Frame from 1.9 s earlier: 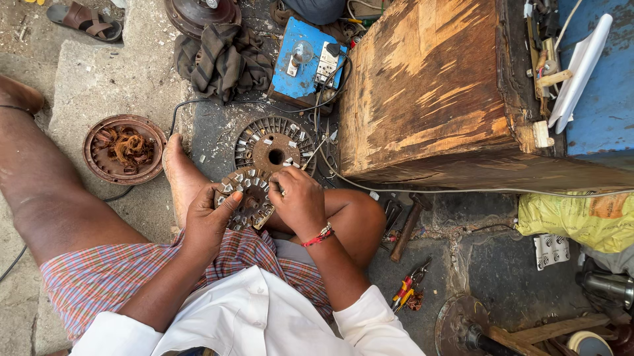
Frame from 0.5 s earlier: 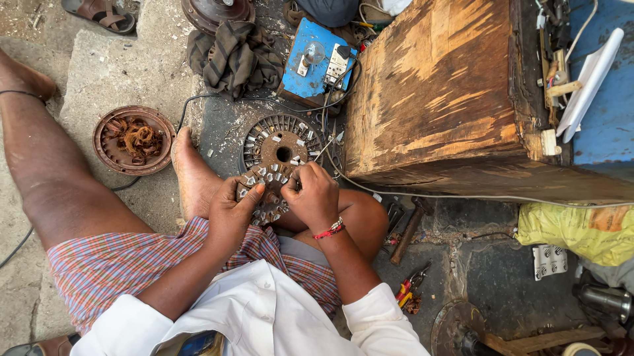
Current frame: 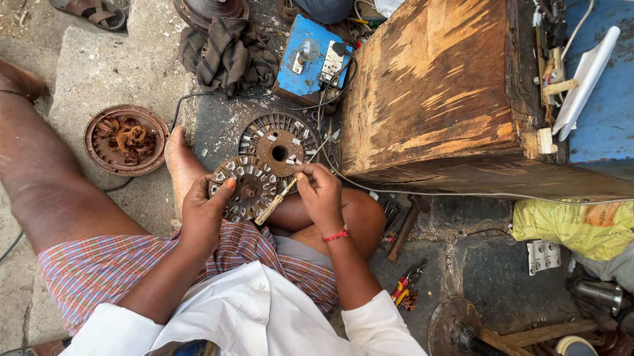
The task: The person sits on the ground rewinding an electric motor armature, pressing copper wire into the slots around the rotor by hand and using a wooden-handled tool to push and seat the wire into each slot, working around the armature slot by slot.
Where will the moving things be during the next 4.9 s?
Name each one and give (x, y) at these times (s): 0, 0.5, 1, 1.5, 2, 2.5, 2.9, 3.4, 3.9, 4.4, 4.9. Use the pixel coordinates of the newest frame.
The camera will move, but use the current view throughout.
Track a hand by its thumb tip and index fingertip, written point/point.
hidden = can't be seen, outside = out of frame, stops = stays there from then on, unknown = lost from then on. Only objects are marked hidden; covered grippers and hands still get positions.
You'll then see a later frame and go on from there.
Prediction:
small slotted motor armature with white insulation: (243, 188) (249, 190) (256, 189) (230, 185) (205, 188) (182, 192) (166, 193) (178, 185) (264, 127) (274, 123) (265, 122)
long wooden-handled tool: (288, 187) (288, 187) (288, 187) (288, 187) (288, 187) (283, 180) (289, 159) (289, 161) (287, 158) (281, 162) (290, 154)
large slotted motor core on a black spool: (278, 150) (278, 150) (278, 150) (278, 150) (278, 150) (277, 144) (272, 124) (272, 125) (267, 118) stops
left hand: (230, 181)/(229, 176) (236, 188)/(234, 184) (253, 201)/(248, 195) (219, 181)/(216, 181) (186, 186)/(183, 181) (156, 190)/(154, 185) (138, 190)/(134, 189) (152, 180)/(149, 174) (250, 103)/(252, 99) (272, 89)/(269, 89) (262, 92)/(249, 90)
right hand: (297, 172)/(295, 166) (280, 184)/(281, 181) (281, 185)/(287, 188) (333, 169)/(334, 169) (296, 183)/(310, 175) (273, 179)/(287, 169) (275, 154)/(285, 145) (277, 162)/(279, 162) (288, 160)/(285, 156) (295, 169)/(293, 161) (280, 167)/(280, 167)

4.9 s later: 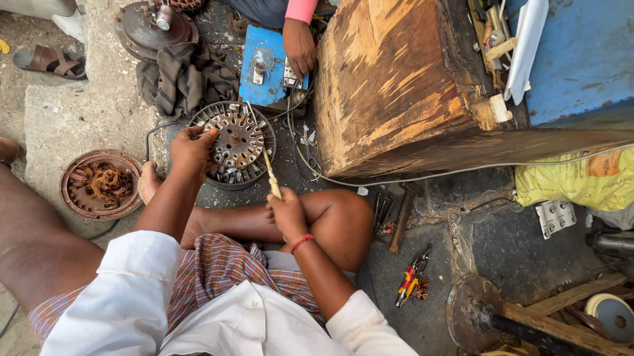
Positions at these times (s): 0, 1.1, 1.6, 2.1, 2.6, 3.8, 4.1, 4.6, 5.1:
small slotted motor armature with white insulation: (234, 139) (226, 122) stops
long wooden-handled tool: (268, 165) (408, 259) (394, 260) (396, 243) (373, 241) (346, 236) (344, 235) (356, 240) hidden
left hand: (223, 111)/(213, 111) (218, 173)/(203, 135) (176, 216)/(147, 185) (146, 222)/(120, 198) (129, 171)/(91, 154) (130, 214)/(81, 228) (150, 179)/(109, 189) (182, 184)/(152, 190) (202, 194)/(179, 201)
right hand: (261, 180)/(262, 180) (387, 260)/(391, 260) (379, 263)/(380, 265) (382, 250)/(383, 253) (365, 247)/(369, 249) (347, 250)/(351, 250) (346, 246)/(350, 246) (356, 249)/(360, 247) (351, 254)/(359, 252)

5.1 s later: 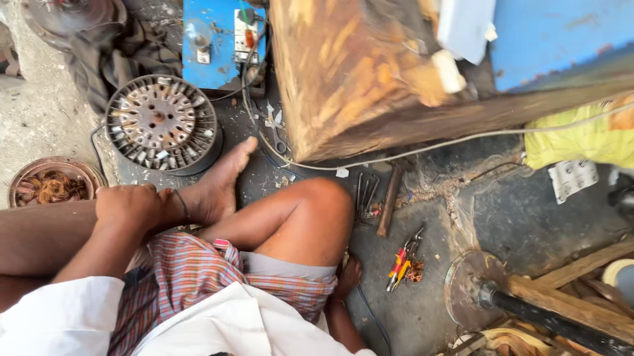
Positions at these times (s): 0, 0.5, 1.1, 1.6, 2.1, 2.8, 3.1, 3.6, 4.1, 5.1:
long wooden-handled tool: hidden hidden hidden hidden (399, 217) (454, 176) (398, 169) (319, 146) (301, 121) (283, 149)
left hand: (173, 192)/(152, 200) (203, 193)/(185, 199) (210, 201)/(195, 211) (217, 193)/(199, 193) (169, 183)/(149, 185) (243, 241)/(234, 238) (241, 247)/(224, 254) (218, 215)/(205, 214) (211, 172)/(202, 168) (211, 153)/(172, 83)
right hand: (339, 239)/(348, 236) (332, 217)/(338, 220) (331, 198)/(335, 204) (342, 213)/(344, 221) (386, 228)/(383, 237) (412, 194)/(419, 190) (391, 191)/(396, 180) (341, 184)/(342, 170) (330, 157)/(327, 143) (318, 169)/(318, 151)

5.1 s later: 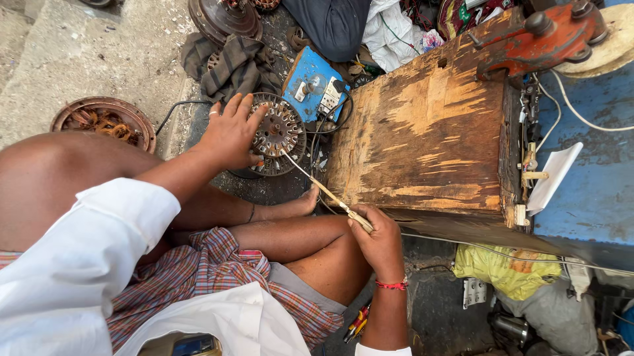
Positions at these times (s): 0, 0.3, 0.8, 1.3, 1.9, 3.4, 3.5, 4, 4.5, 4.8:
long wooden-handled tool: (328, 193) (324, 193) (318, 198) (306, 201) (329, 200) (321, 191) (315, 193) (315, 211) (308, 203) (301, 199)
left hand: (260, 167)/(266, 101) (269, 168)/(285, 103) (270, 171)/(282, 112) (269, 176)/(273, 116) (272, 151)/(266, 138) (221, 171)/(218, 167) (226, 153)/(220, 146) (262, 165)/(257, 156) (253, 156)/(249, 153) (255, 156)/(245, 150)
right hand: (351, 220)/(355, 207) (345, 217)/(348, 204) (339, 220)/(342, 207) (326, 227)/(329, 216) (338, 232)/(345, 222) (334, 221)/(342, 210) (331, 223)/(338, 213) (335, 237)/(337, 225) (327, 229)/(329, 218) (318, 228)/(321, 217)

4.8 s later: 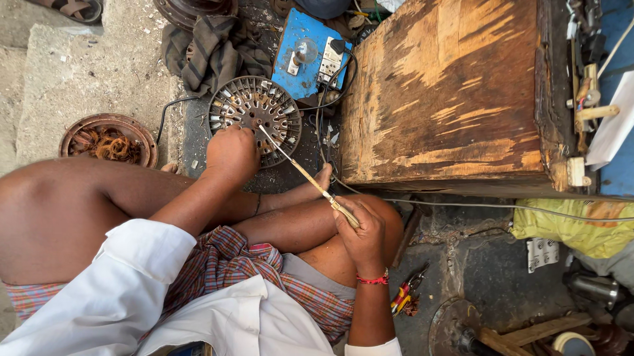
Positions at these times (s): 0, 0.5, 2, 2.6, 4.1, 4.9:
small slotted motor armature with white insulation: (258, 122) (258, 122) (257, 123) (265, 127) (248, 132) (250, 118)
long wooden-handled tool: (314, 182) (306, 185) (308, 162) (305, 176) (338, 192) (362, 152)
left hand: (259, 144)/(249, 140) (249, 156)/(239, 152) (258, 142)/(250, 107) (260, 168)/(281, 102) (265, 168)/(261, 101) (270, 159)/(252, 88)
right hand: (336, 210)/(338, 199) (332, 213)/(332, 202) (339, 171)/(336, 157) (330, 191)/(337, 178) (378, 221)/(380, 210) (354, 137)/(351, 130)

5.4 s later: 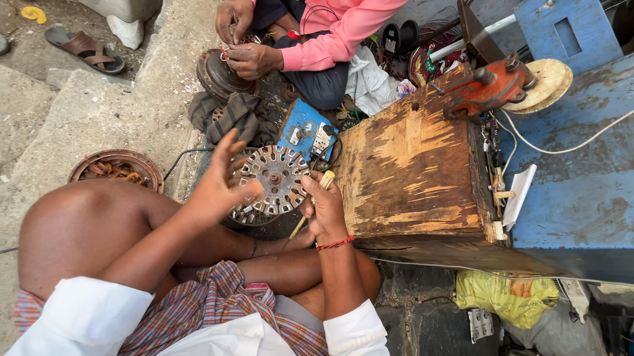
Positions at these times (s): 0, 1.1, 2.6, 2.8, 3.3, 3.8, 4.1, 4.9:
small slotted motor armature with white insulation: (274, 179) (256, 187) (251, 186) (252, 185) (254, 182) (248, 190) (244, 193) (205, 163)
long wooden-handled tool: (311, 206) (284, 199) (276, 201) (273, 199) (275, 196) (329, 190) (347, 186) (267, 202)
left hand: (261, 186)/(234, 130) (256, 180)/(250, 178) (250, 183)/(246, 181) (252, 185)/(248, 183) (259, 186)/(253, 185) (244, 180)/(238, 181) (236, 182)/(232, 183) (194, 144)/(186, 143)
right hand: (307, 179)/(306, 176) (269, 188)/(272, 181) (261, 196)/(267, 190) (261, 193)/(265, 187) (266, 191)/(272, 186) (320, 186)/(326, 191) (335, 179)/(338, 179) (239, 238)/(228, 233)

